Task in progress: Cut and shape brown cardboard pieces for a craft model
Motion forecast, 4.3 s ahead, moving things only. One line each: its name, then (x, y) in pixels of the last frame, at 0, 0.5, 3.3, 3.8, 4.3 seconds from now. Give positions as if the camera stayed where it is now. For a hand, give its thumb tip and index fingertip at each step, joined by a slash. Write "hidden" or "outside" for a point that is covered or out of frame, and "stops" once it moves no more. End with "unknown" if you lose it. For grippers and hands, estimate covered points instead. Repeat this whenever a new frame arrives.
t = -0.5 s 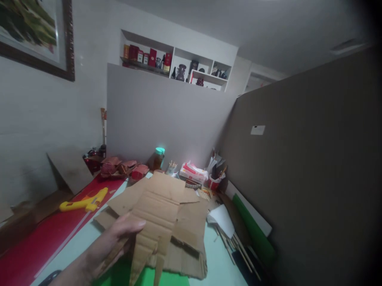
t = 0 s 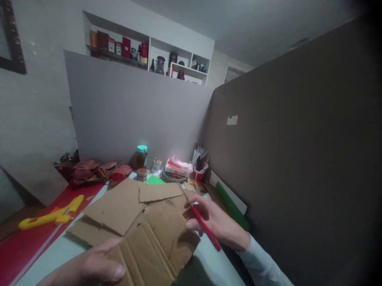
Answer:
brown cardboard piece with pointed cuts: (152, 248) (148, 188) hidden hidden (118, 189)
red-handled scissors: (199, 217) (184, 201) (146, 235) stops
left hand: (125, 266)/(141, 242) (130, 212)/(129, 206) unknown
right hand: (182, 228)/(187, 211) (172, 198)/(173, 189) (128, 254)/(125, 238) (129, 257)/(127, 244) (130, 255)/(128, 245)

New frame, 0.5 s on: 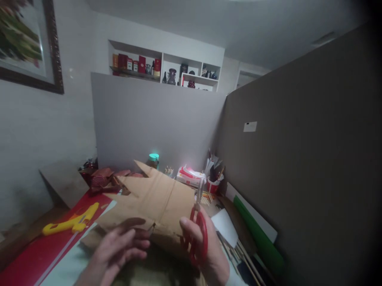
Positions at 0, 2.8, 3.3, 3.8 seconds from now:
brown cardboard piece with pointed cuts: (158, 203) hidden hidden (128, 202)
red-handled scissors: (198, 221) (155, 259) (155, 260) (156, 262)
right hand: (184, 217)/(185, 204) (135, 283)/(133, 259) outside/(135, 266) (137, 283)/(136, 267)

